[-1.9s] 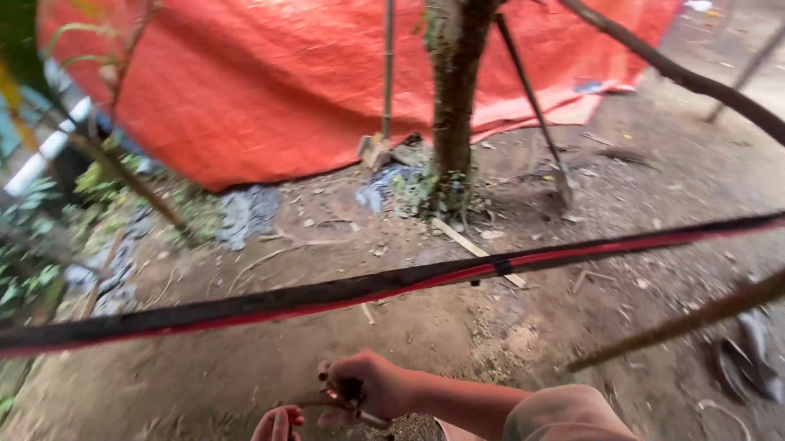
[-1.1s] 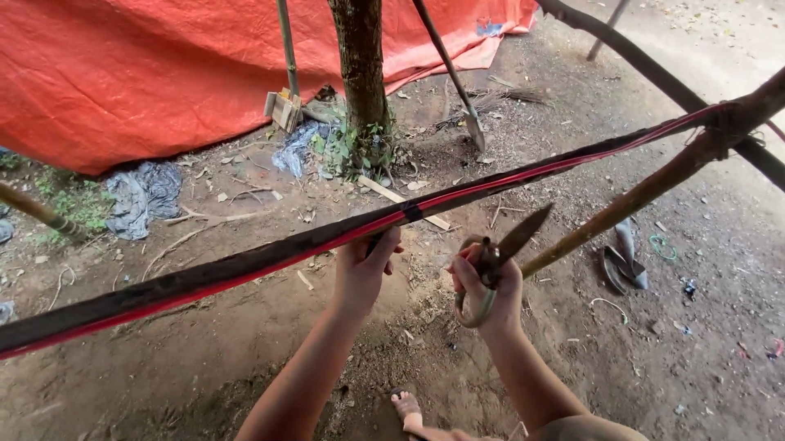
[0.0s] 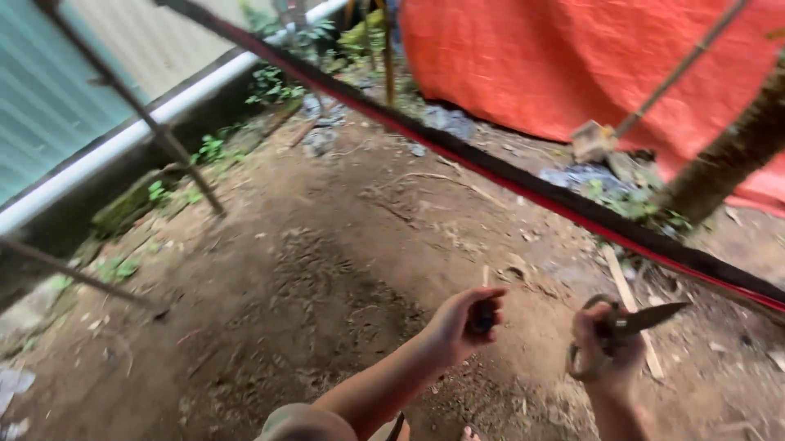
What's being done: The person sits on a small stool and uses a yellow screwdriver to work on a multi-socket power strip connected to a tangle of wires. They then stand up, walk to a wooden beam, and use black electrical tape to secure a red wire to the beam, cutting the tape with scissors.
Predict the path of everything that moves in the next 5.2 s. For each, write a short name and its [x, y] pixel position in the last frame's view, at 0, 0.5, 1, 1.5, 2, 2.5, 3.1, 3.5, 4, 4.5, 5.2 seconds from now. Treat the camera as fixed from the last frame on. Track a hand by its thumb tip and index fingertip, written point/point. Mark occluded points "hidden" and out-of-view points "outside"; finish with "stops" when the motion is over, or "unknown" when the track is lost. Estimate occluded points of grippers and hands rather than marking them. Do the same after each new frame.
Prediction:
metal scissors: [617, 327] [356, 306] [317, 275] [287, 211] [225, 214] [130, 202] [64, 156] [26, 93] outside outside outside
roll of black electrical tape: [482, 317] [247, 354] [39, 275] [95, 198] [76, 193] [56, 227] [50, 168] [28, 107] outside outside outside
left hand: [495, 293]/[502, 295] [235, 329]/[250, 332] [43, 253]/[56, 248] [79, 188]/[89, 187] [61, 182]/[67, 181] [54, 207]/[71, 205] [51, 156]/[54, 163] [12, 99]/[20, 101] outside outside outside
right hand: [578, 313]/[586, 321] [360, 319]/[364, 322] [320, 282]/[325, 279] [288, 216]/[288, 205] [209, 214]/[227, 214] [131, 205]/[127, 206] [70, 159]/[61, 156] [76, 72]/[75, 68] outside outside outside

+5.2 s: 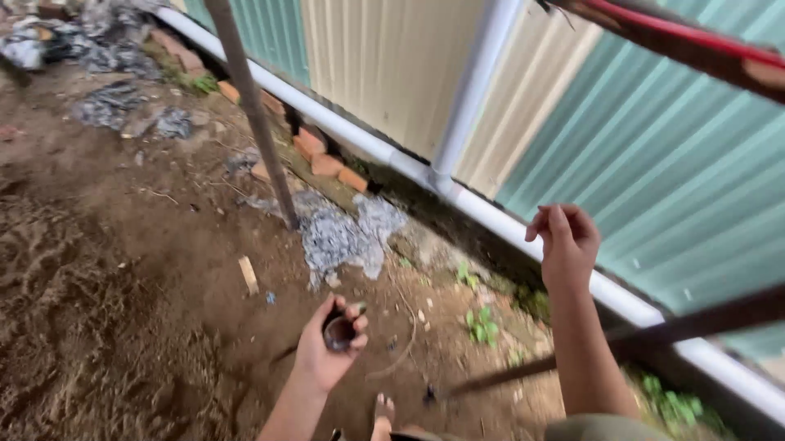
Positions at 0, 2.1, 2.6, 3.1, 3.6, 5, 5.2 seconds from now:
metal scissors: [313, 341] [76, 187] [84, 199] [209, 205] [365, 262] hidden outside
roll of black electrical tape: [339, 332] [64, 201] [119, 191] [246, 205] [342, 267] outside outside
left hand: [335, 308]/[341, 320] [60, 184]/[61, 182] [118, 172]/[117, 172] [252, 185]/[250, 188] [353, 242]/[352, 249] outside outside

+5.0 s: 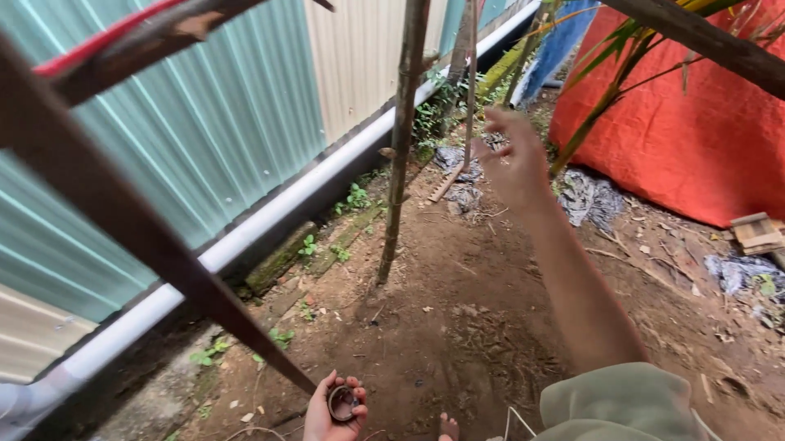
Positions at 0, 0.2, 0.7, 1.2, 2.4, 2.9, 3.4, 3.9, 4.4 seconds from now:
metal scissors: hidden [343, 382] hidden hidden outside outside outside outside outside
roll of black electrical tape: [342, 403] [383, 363] [462, 303] hidden outside outside outside hidden hidden
left hand: [337, 371]/[338, 383] [377, 338]/[379, 346] [457, 282]/[460, 289] [477, 266]/[480, 273] outside outside outside outside outside
right hand: [478, 140]/[484, 107] [643, 78]/[648, 68] outside outside outside outside outside outside outside

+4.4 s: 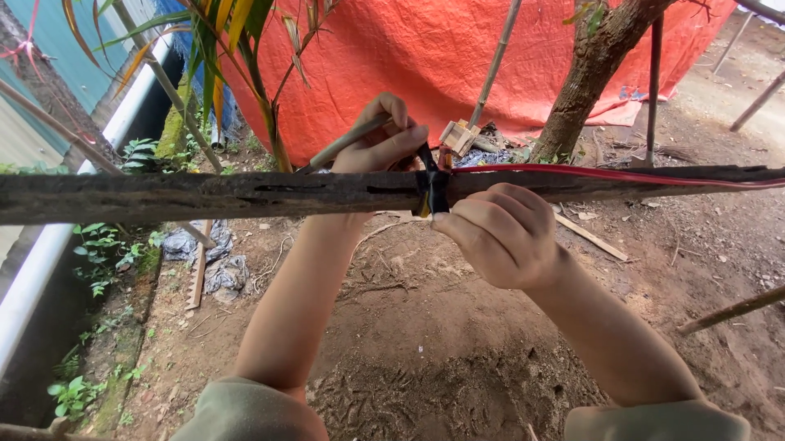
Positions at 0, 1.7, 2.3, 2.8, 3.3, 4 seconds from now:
metal scissors: [337, 147] hidden hidden outside outside outside
right hand: [443, 216]/[440, 219] [595, 347]/[593, 338] outside/[492, 424] outside outside outside

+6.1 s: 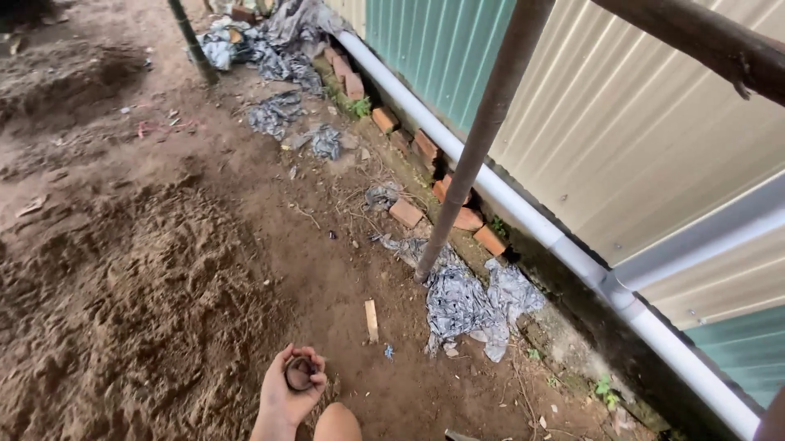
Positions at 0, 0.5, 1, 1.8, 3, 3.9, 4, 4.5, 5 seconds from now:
metal scissors: hidden hidden [243, 138] [273, 63] outside outside outside [280, 2] [211, 15]
roll of black electrical tape: [300, 374] [250, 260] [226, 156] [295, 68] outside outside outside [310, 1] [231, 23]
left hand: [293, 348]/[300, 352] [251, 239]/[256, 242] [225, 133]/[228, 142] [300, 49]/[302, 51] outside outside outside outside outside/[243, 8]

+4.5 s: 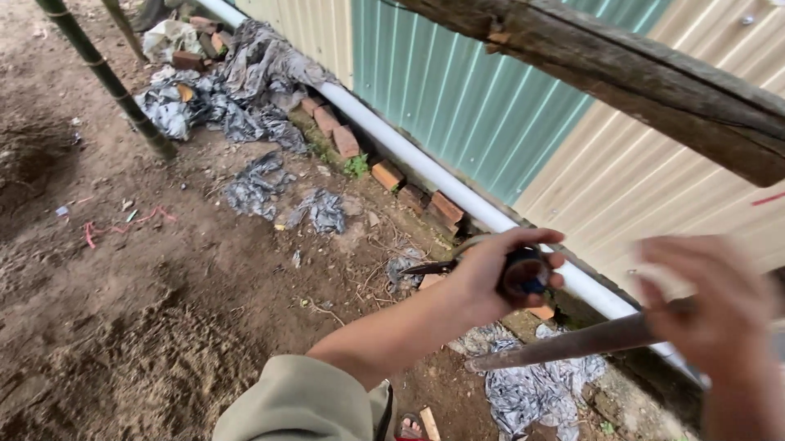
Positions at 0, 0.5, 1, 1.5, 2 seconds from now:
metal scissors: [451, 262] [294, 249] [235, 262] [238, 168] [195, 106]
roll of black electrical tape: [525, 276] [334, 261] [280, 254] [290, 141] [251, 85]
left hand: [543, 233]/[557, 240] [324, 221]/[347, 231] [272, 229]/[286, 230] [274, 148]/[278, 150] [252, 86]/[247, 86]
right hand: [627, 287]/[641, 257] [350, 259]/[353, 249] [279, 272]/[279, 259] [290, 147]/[292, 146] [254, 88]/[250, 81]

